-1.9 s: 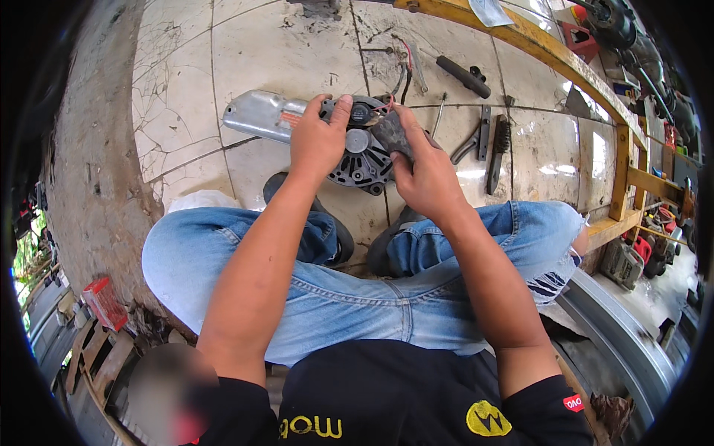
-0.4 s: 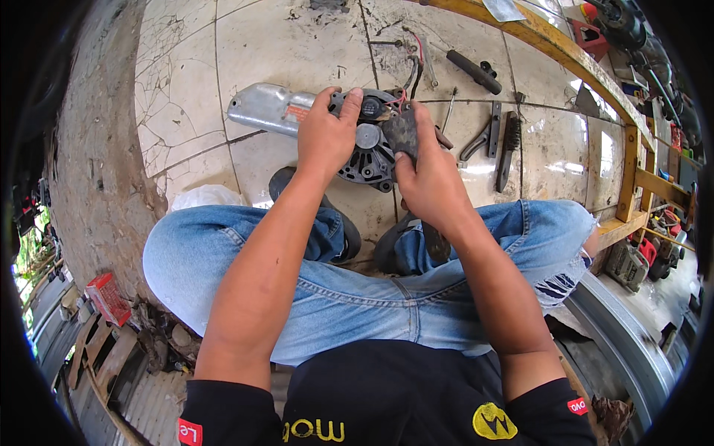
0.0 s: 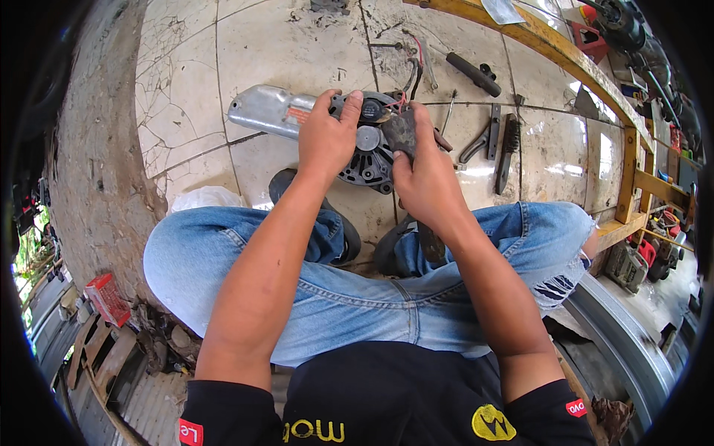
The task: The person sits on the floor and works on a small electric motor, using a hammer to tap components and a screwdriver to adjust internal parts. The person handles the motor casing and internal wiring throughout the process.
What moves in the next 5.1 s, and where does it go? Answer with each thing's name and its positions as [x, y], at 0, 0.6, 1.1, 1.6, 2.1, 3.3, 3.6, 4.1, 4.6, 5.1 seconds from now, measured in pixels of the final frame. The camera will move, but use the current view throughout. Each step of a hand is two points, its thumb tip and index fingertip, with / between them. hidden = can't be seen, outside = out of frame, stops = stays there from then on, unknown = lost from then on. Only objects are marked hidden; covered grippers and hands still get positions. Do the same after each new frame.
metal scraper with dark handle: [403, 138] [403, 139] [404, 140] [406, 139] [409, 139] [422, 140] [424, 139] [420, 134] [419, 134] [427, 134]
right hand: [404, 156]/[418, 104] [404, 159]/[419, 107] [408, 162]/[422, 109] [409, 160]/[424, 109] [410, 157]/[416, 105] [414, 152]/[436, 141] [415, 149]/[437, 139] [413, 148]/[435, 135] stops

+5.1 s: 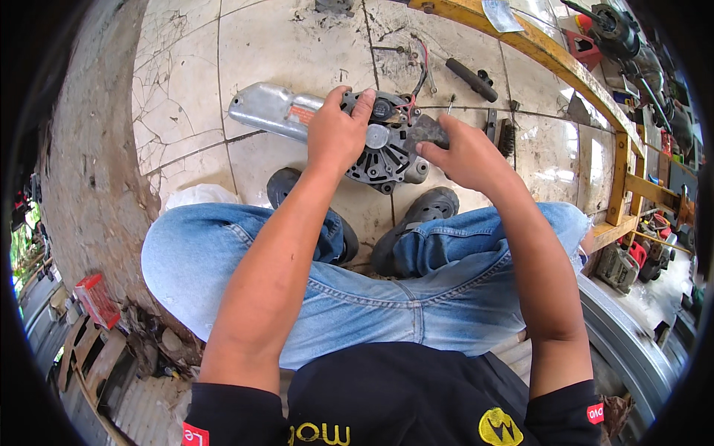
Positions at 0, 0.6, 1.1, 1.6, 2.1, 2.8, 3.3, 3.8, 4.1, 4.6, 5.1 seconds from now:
metal scraper with dark handle: [430, 135] [427, 135] [421, 135] [418, 135] [414, 137] [419, 141] [415, 141] [422, 140] [426, 139] [425, 137] [428, 133]
right hand: [418, 145]/[437, 134] [421, 148]/[438, 134] [414, 147]/[434, 138] [412, 147]/[432, 135] [403, 147]/[426, 138] [406, 153]/[425, 138] [403, 153]/[422, 137] [411, 153]/[430, 139] [411, 147]/[432, 137] [413, 149]/[436, 141] [424, 147]/[444, 134]

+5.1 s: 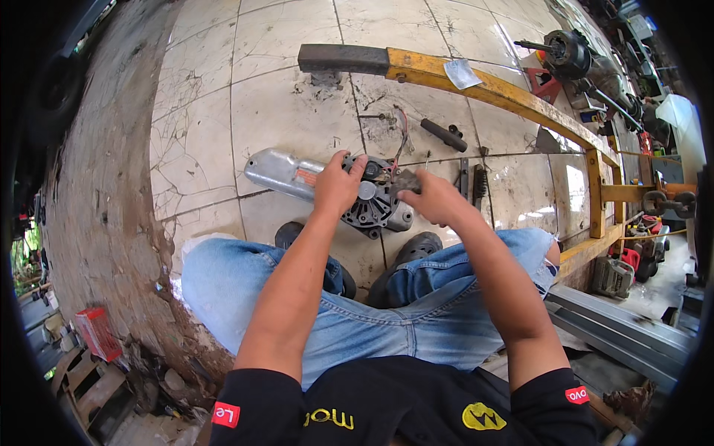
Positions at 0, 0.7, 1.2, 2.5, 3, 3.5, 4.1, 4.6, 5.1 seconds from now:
metal scraper with dark handle: [407, 184] [404, 196] [405, 196] [401, 191] [413, 195] [403, 212] stops
left hand: [368, 156]/[346, 153] [374, 154]/[351, 151] [373, 155]/[350, 152] [372, 154]/[349, 152] [374, 154]/[350, 150] [384, 160]/[353, 150] [389, 164]/[357, 153] stops
right hand: [404, 195]/[421, 184] [404, 208]/[404, 184] [401, 207]/[406, 183] [398, 201]/[407, 180] [407, 209]/[416, 180] [412, 226]/[403, 199] [411, 228]/[404, 205] [405, 231]/[404, 207] [403, 230]/[403, 208]

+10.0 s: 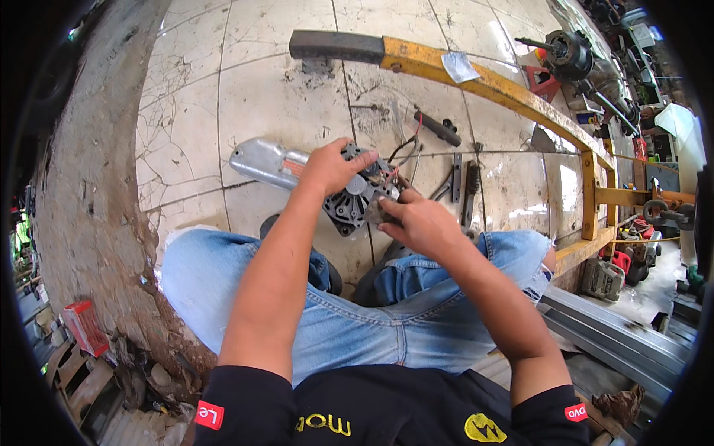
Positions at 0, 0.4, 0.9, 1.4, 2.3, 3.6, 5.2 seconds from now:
gray alternator with wires: [356, 191] [357, 192] [350, 189] [333, 185] [337, 188] [342, 188] [342, 193]
metal scraper with dark handle: [380, 213] [393, 197] [427, 192] [434, 178] [441, 164] [442, 167] [463, 206]
left hand: [375, 158]/[342, 143] [368, 154]/[339, 146] [343, 151]/[319, 150] [315, 149]/[305, 154] [325, 152]/[306, 153] [332, 150]/[314, 150] [340, 151]/[327, 150]
right hand: [385, 229]/[384, 204] [381, 213]/[384, 195] [392, 199]/[400, 196] [386, 192]/[390, 184] [388, 173]/[399, 175] [391, 177]/[401, 178] [405, 178]/[408, 167]

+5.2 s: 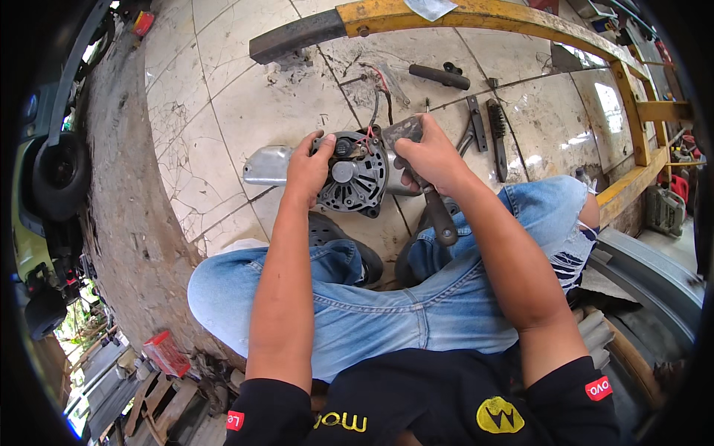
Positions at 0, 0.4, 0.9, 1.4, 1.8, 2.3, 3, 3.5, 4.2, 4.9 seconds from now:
gray alternator with wires: [349, 173] [353, 169] [355, 170] [356, 168] [355, 169] [356, 167] [350, 172] [353, 169] [356, 171] [363, 165]
metal scraper with dark handle: [419, 174] [417, 188] [412, 186] [410, 186] [411, 188] [416, 182] [463, 159] stops
thick dark-handled driver tool: [438, 77] [438, 77] [438, 77] [438, 77] [438, 77] [438, 77] [438, 77] [439, 72] [451, 38] [371, 101]
left hand: [330, 134]/[323, 134] [355, 135]/[328, 134] [358, 134]/[330, 132] [357, 133]/[330, 133] [357, 132]/[331, 133] [356, 133]/[329, 132] [351, 139]/[326, 140] [352, 145]/[328, 142] [357, 138]/[332, 138] [360, 132]/[334, 134]
right hand: [399, 142]/[405, 127] [394, 154]/[408, 143] [391, 152]/[405, 143] [389, 149]/[402, 144] [391, 150]/[406, 145] [400, 139]/[412, 135] [461, 141]/[473, 131] [465, 96]/[467, 85] [464, 8]/[468, 13] [386, 38]/[400, 36]

